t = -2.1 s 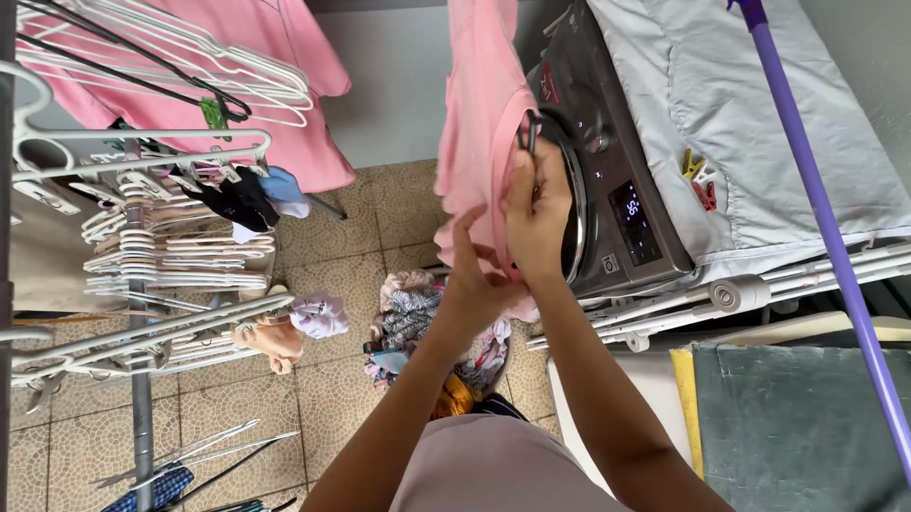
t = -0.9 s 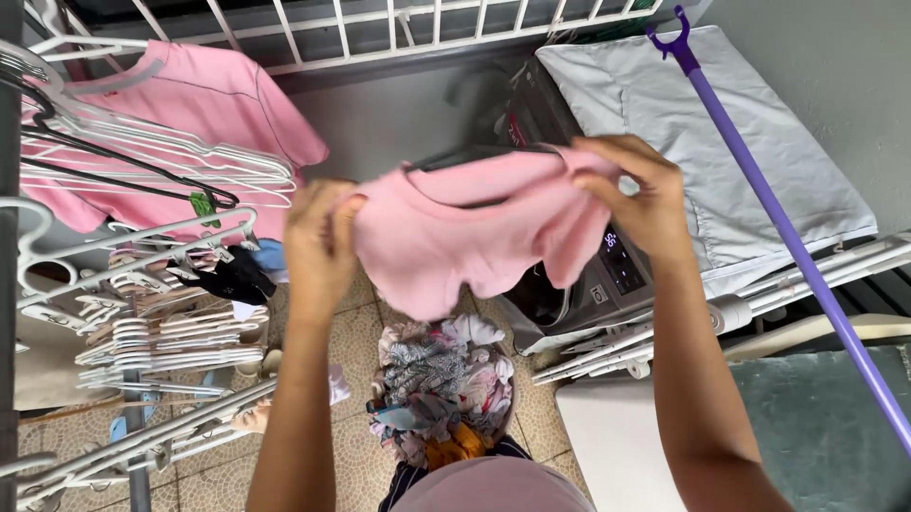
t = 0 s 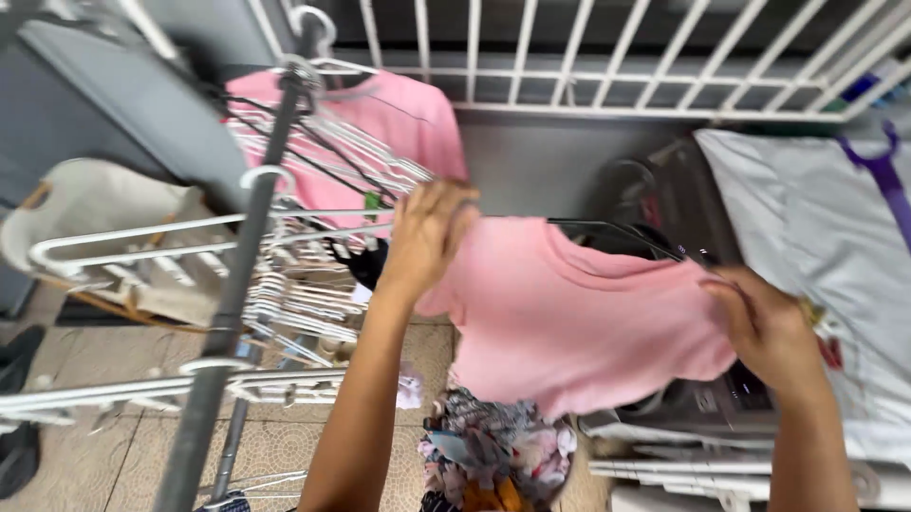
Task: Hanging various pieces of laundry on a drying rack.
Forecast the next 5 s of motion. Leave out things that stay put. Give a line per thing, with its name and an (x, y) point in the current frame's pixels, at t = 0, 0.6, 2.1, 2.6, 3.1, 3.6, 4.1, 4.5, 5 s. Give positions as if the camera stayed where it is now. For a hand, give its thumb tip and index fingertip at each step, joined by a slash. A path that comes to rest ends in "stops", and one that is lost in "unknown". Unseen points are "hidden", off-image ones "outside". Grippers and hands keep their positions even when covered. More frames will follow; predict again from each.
small pink shirt: (569, 313) (501, 228) (381, 162) stops
black hanger: (619, 232) (470, 135) (331, 81) hidden hidden hidden hidden hidden hidden
green clothespin: (374, 203) hidden (367, 241) (395, 291) (847, 321) (776, 286) stops
grey patterned shorts: (484, 420) (484, 420) (484, 420) (484, 420) (484, 420) (484, 420) (484, 420) (489, 359) (558, 361)
left hand: (471, 214)/(471, 194) (391, 168)/(392, 169) (338, 232)/(343, 216) (344, 239)/(357, 209) (505, 282)/(522, 275) (490, 379)/(494, 370) (466, 427)/(471, 418) (477, 451)/(481, 427) (546, 410)/(538, 376)
right hand: (713, 293)/(705, 280) (532, 172)/(535, 168) (356, 259)/(361, 225) (391, 300)/(397, 297) (813, 325)/(846, 328) (808, 284)/(804, 275) (507, 408)/(496, 400) (510, 372)/(510, 360) (567, 331)/(561, 328)

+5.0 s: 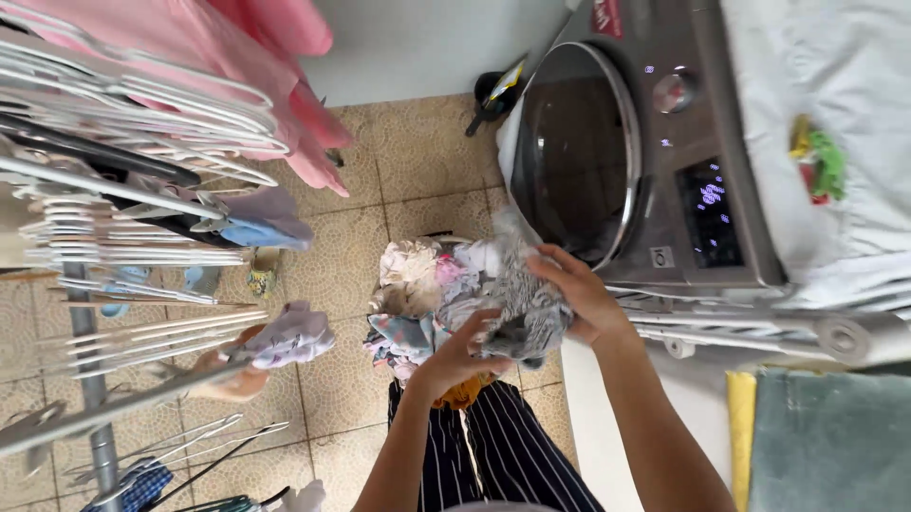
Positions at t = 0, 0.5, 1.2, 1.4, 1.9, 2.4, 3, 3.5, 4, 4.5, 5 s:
grey patterned shorts: (524, 302) (496, 301) (447, 391) (409, 402) outside (279, 496) outside (262, 498) (443, 505) (443, 388) (508, 489)
white plastic hanger: hidden hidden hidden hidden hidden (166, 298) (224, 333) (523, 346) (710, 380) (568, 343) (575, 437)
left hand: (512, 365)/(501, 311) (374, 321)/(371, 299) (352, 440)/(322, 394) (301, 506)/(259, 476) outside/(271, 506) outside outside outside outside/(334, 489) (206, 423)/(188, 400) (355, 502)/(330, 450)
right hand: (534, 262)/(526, 254) (640, 290)/(635, 265) (535, 335)/(510, 303) (509, 362)/(493, 338) (292, 352)/(264, 339) (214, 314)/(185, 300) (260, 335)/(264, 334) (539, 422)/(538, 395) outside (703, 359)/(666, 340) (694, 446)/(673, 408)

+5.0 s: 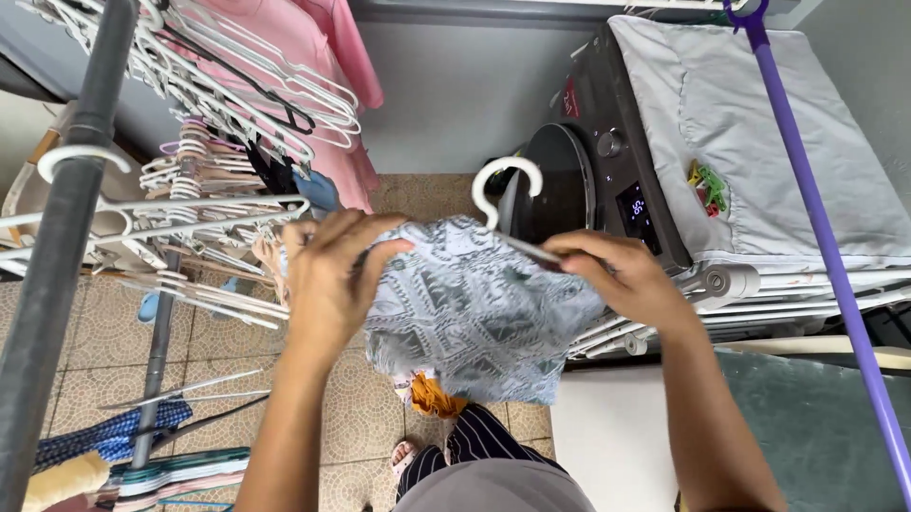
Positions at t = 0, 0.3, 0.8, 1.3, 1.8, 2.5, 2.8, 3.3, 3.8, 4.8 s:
grey patterned shorts: (477, 306) (470, 289) (473, 292) (466, 285) (466, 287) (533, 349) (504, 327) (490, 302) (504, 319) (463, 327)
white plastic hanger: (501, 239) (463, 239) (492, 233) (519, 245) (510, 245) (503, 253) (501, 253) (495, 260) (485, 257) (508, 263)
left hand: (409, 248)/(400, 226) (369, 261)/(367, 236) (398, 257)/(402, 242) (392, 251)/(387, 219) (462, 272)/(485, 255) (511, 280)/(523, 263) (501, 256)/(504, 229) (504, 247)/(503, 242) (470, 228)/(468, 216) (512, 235)/(485, 223)
right hand: (564, 266)/(552, 246) (604, 259)/(601, 240) (538, 235)/(536, 163) (546, 212)/(528, 197) (539, 217)/(520, 193) (518, 257)/(507, 233) (525, 295)/(522, 244) (527, 270)/(523, 260) (511, 257)/(508, 237) (513, 242)/(513, 228)

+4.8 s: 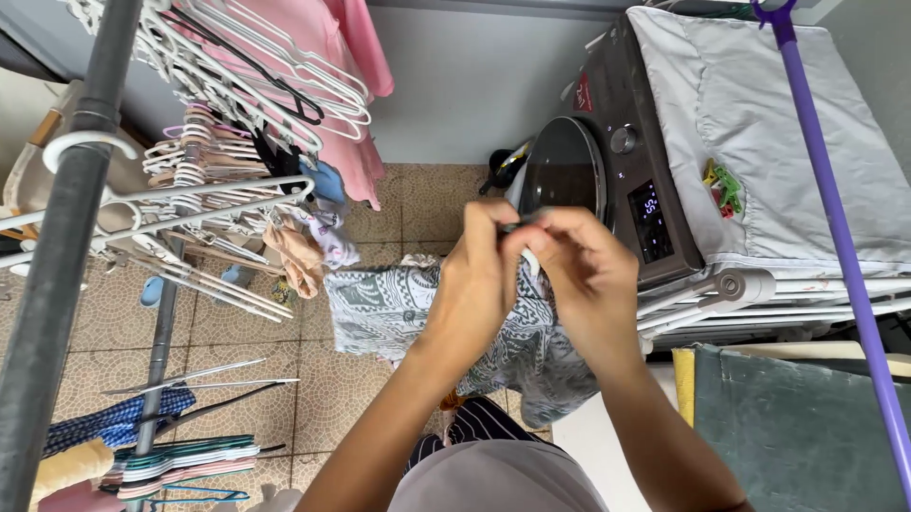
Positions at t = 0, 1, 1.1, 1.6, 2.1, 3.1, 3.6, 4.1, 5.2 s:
grey patterned shorts: (477, 327) (455, 305) (444, 294) (389, 340) (346, 346) (285, 348) outside outside outside
white plastic hanger: (527, 263) (467, 255) (453, 263) (398, 311) (335, 344) (173, 395) outside outside hidden
left hand: (532, 235)/(504, 221) (439, 288)/(422, 266) (421, 297)/(407, 286) (405, 344)/(406, 356) (407, 350)/(400, 347) outside outside outside outside
right hand: (532, 242)/(533, 227) (552, 270)/(549, 211) (553, 252)/(556, 224) (480, 341)/(471, 333) (428, 375)/(417, 337) (316, 279)/(292, 269) outside outside outside

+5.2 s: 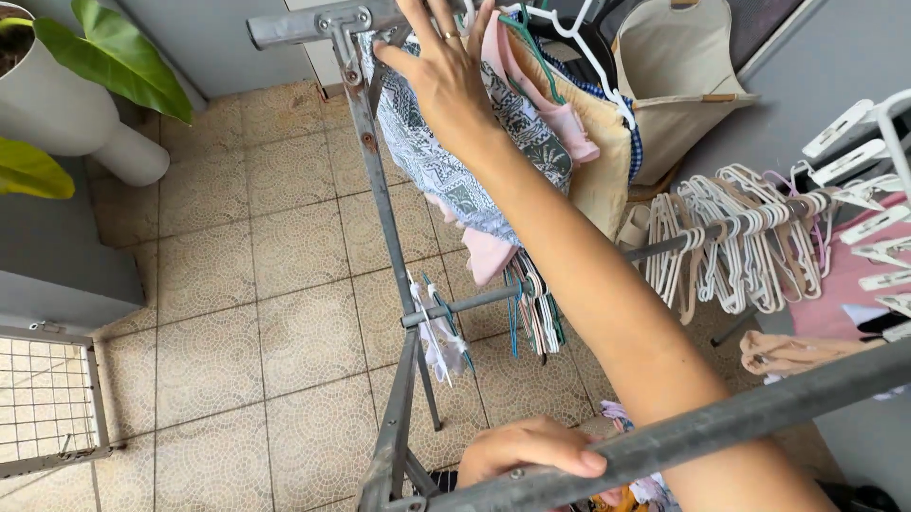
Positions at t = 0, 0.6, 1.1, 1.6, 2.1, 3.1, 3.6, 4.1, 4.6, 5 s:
grey patterned shorts: (463, 156) (529, 231) stops
blue-grey floral garment: (693, 481) (693, 481) (693, 481) (702, 482) (717, 505) outside outside outside outside outside
left hand: (540, 488)/(584, 454) (567, 427)/(572, 380) outside/(618, 503) (607, 502)/(620, 482) (608, 491)/(614, 471) outside outside outside (773, 491)/(767, 470) (783, 459)/(779, 424)
right hand: (411, 60)/(378, 47) (574, 419)/(581, 386) outside (637, 489)/(664, 478) outside outside outside outside outside outside

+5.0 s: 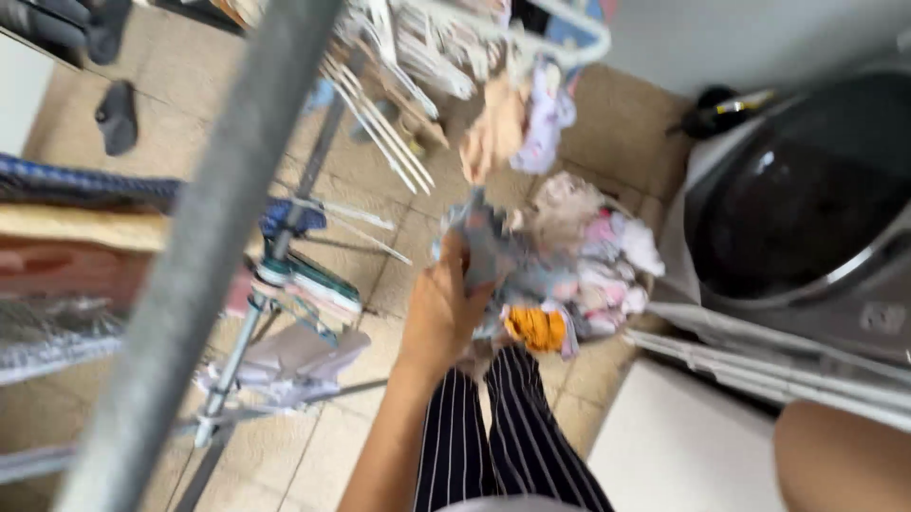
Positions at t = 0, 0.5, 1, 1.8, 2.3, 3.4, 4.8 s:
blue-grey floral garment: (491, 256) (415, 201) (411, 194) (459, 293) (601, 443) (482, 357) (705, 486)
white plastic hanger: hidden hidden (408, 110) (470, 197) (561, 331) (518, 312) (879, 464)
left hand: (490, 283)/(469, 254) (422, 235)/(406, 219) (409, 255)/(378, 234) (477, 305)/(449, 271) (556, 403)/(590, 397) (437, 298)/(469, 301) (644, 315)/(627, 341)
right hand: (605, 482)/(602, 469) (390, 123)/(379, 103) (396, 111)/(389, 100) (514, 234)/(513, 217) (616, 364)/(611, 357) (508, 307)/(510, 309) (775, 461)/(772, 440)

